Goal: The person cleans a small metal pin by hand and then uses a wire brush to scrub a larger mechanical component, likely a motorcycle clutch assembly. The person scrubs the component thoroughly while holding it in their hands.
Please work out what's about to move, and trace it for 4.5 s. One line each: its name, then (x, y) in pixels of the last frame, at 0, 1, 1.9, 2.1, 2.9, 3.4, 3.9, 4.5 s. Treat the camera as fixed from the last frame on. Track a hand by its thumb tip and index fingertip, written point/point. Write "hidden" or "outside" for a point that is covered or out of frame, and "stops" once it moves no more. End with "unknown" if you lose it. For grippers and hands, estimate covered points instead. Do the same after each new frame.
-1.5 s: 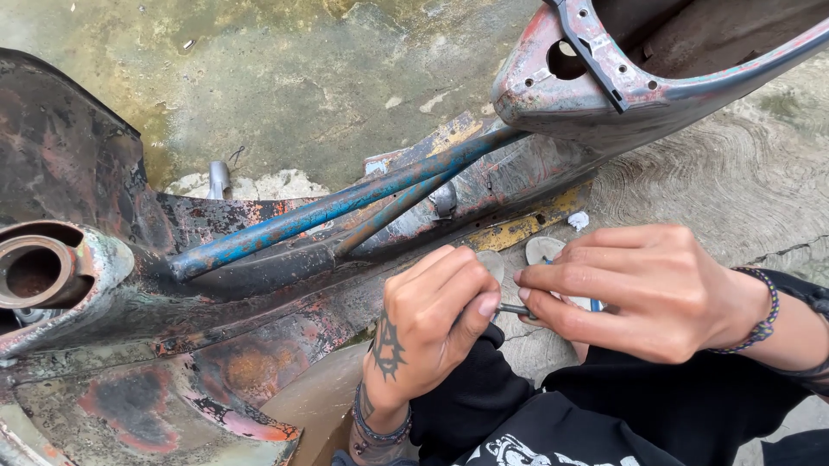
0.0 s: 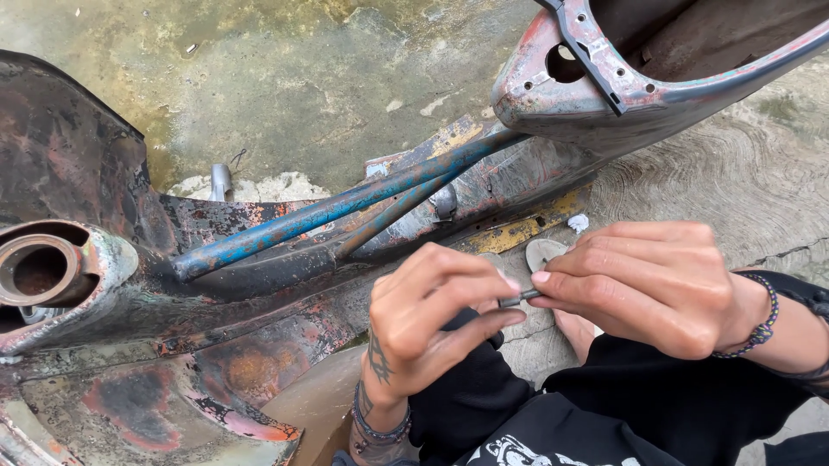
dark threaded metal pin: (518, 299) (510, 309) (492, 301) (499, 302) (480, 294) (481, 296) (520, 153) (533, 110)
left hand: (524, 313)/(513, 288) (513, 315)/(489, 308) (465, 298)/(451, 318) (470, 302)/(468, 312) (501, 289)/(473, 297) (479, 297)/(465, 287) (528, 153)/(533, 153) (542, 111)/(543, 107)
right hand: (549, 306)/(541, 278) (558, 329)/(534, 288) (560, 328)/(542, 291) (553, 288)/(542, 276) (630, 87)/(650, 88) (649, 56)/(649, 41) (622, 67)/(627, 60) (583, 50)/(588, 43)

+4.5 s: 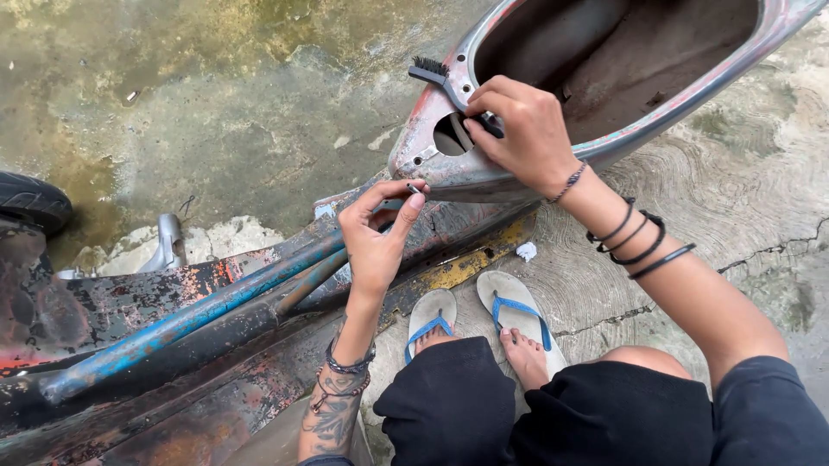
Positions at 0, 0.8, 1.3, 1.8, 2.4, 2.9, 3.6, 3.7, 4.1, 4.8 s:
dark threaded metal pin: (414, 189) (421, 131) (417, 138) (424, 131) stops
metal stud with thick end: hidden hidden hidden hidden hidden hidden hidden hidden (484, 315) outside
left hand: (420, 192)/(423, 187) (420, 132)/(420, 126) (422, 144)/(408, 118) (402, 279)/(404, 275) (438, 225)/(433, 220) (434, 310)/(448, 300) (444, 319)/(443, 312) (446, 316)/(444, 313) (481, 321)/(489, 307) outside
right hand: (468, 119)/(471, 114) (435, 130)/(425, 124) (440, 117)/(431, 105) (510, 287)/(504, 283) (533, 365)/(535, 372) (526, 347)/(531, 354) (507, 319)/(512, 316) (511, 313)/(515, 310) (582, 288)/(581, 286) outside/(459, 456)

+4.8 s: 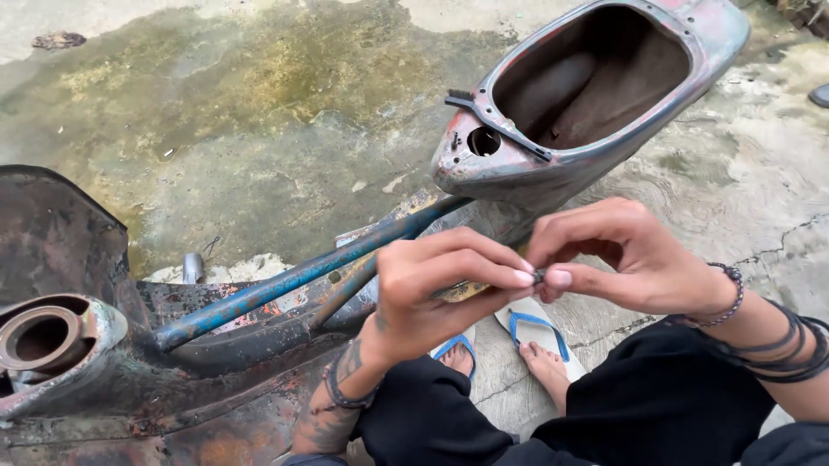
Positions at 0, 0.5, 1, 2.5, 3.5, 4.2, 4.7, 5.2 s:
metal stud with thick end: (538, 277) (551, 280) (531, 266) (530, 238) (541, 245) (549, 255) stops
left hand: (526, 286)/(521, 278) (530, 285)/(540, 276) (523, 255)/(507, 264) (527, 238)/(510, 224) (534, 249)/(533, 236) (531, 247)/(541, 245) (540, 250)/(541, 244) (535, 248)/(548, 237)
right hand: (544, 277)/(528, 279) (550, 296)/(555, 292) (535, 273)/(537, 278) (526, 245)/(543, 229) (533, 255)/(548, 235) (540, 265)/(552, 242) stops

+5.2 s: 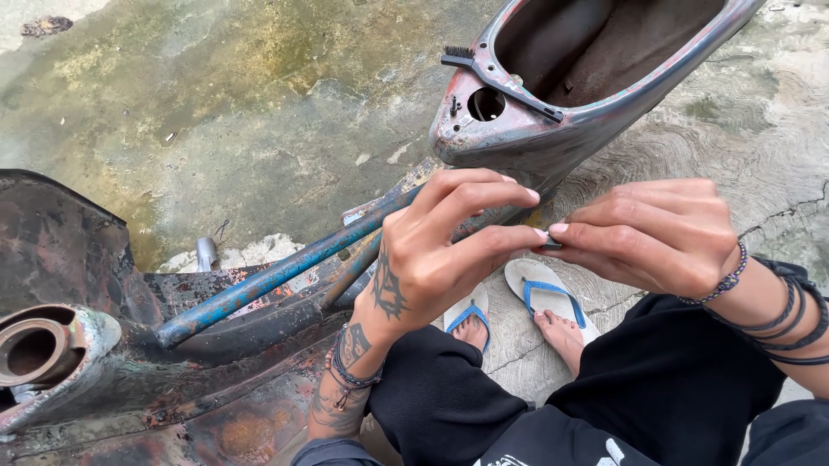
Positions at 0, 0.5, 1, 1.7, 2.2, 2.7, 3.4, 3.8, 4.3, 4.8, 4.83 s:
metal stud with thick end: (551, 243) (548, 247) (550, 249) (548, 249) (543, 253) (535, 257) stops
left hand: (533, 240)/(548, 226) (538, 244)/(535, 233) (536, 254)/(546, 233) (537, 254)/(535, 240) (535, 267)/(540, 236) (537, 270)/(526, 241) (531, 266)/(530, 255) (525, 256)/(534, 252) (529, 261)/(539, 247) (534, 271)/(525, 245) (536, 275)/(529, 239)
right hand: (546, 257)/(556, 230) (542, 255)/(552, 228) (547, 258)/(554, 233) (545, 261)/(555, 232) (554, 263)/(554, 238) (551, 270)/(553, 243) (540, 279)/(556, 247) (537, 274)/(559, 246) (542, 276)/(559, 246) stops

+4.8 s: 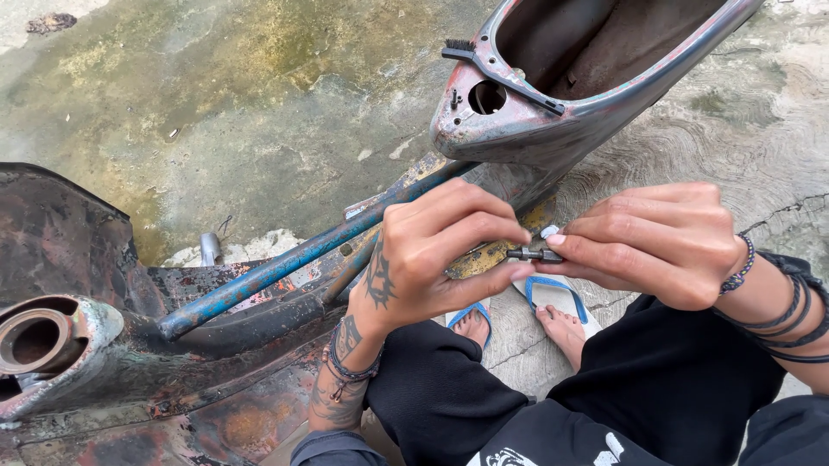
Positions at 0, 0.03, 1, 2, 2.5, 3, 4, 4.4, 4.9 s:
metal stud with thick end: (535, 255) (535, 254) (528, 236) (585, 178) (544, 136) (528, 50) (674, 183) (603, 183) (502, 192)
left hand: (532, 263)/(523, 237) (534, 268)/(527, 231) (523, 238)/(509, 228) (571, 182)/(569, 185) (534, 135)/(535, 145) (526, 54)/(519, 42) (687, 191)/(665, 184) (607, 188)/(589, 183) (506, 192)/(496, 190)
right hand: (538, 272)/(557, 241) (541, 272)/(558, 240) (544, 262)/(532, 226) (589, 152)/(579, 181) (544, 138)/(538, 158) (522, 69)/(523, 53) (687, 175)/(655, 171) (610, 191)/(631, 184) (516, 192)/(519, 193)

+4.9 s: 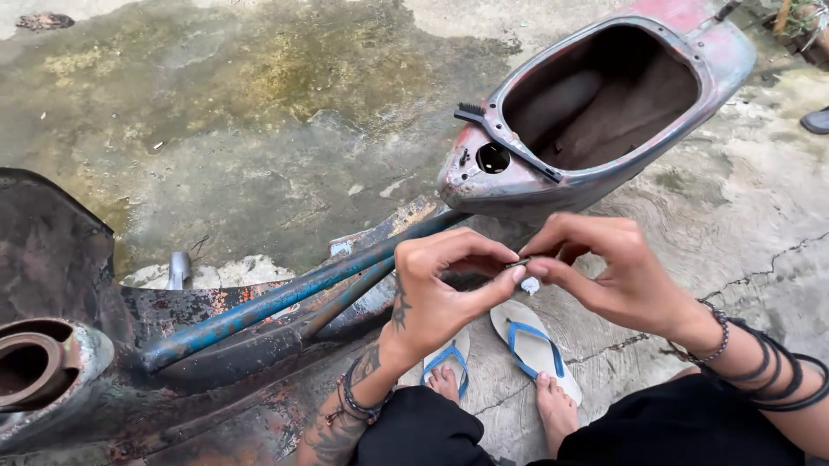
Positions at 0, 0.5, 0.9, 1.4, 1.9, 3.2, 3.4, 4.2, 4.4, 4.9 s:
metal stud with thick end: (519, 263) (526, 277) (526, 270) (516, 268) (519, 273) (521, 277) (531, 276) (524, 277) (542, 265) (522, 191)
small dark nut: hidden hidden hidden hidden hidden hidden hidden hidden (518, 271) (449, 227)
left hand: (527, 266)/(517, 262) (525, 279)/(516, 272) (517, 276)/(510, 264) (514, 275)/(507, 264) (514, 276)/(509, 266) (515, 280)/(509, 273) (514, 280)/(507, 272) (517, 280)/(510, 272) (516, 279)/(509, 271) (443, 216)/(447, 208)
right hand: (532, 264)/(532, 263) (536, 298)/(525, 268) (523, 266)/(519, 252) (515, 270)/(501, 270) (513, 284)/(508, 270) (527, 275)/(531, 284) (520, 305)/(521, 260) (533, 277)/(530, 289) (539, 278)/(548, 269) (523, 199)/(513, 199)

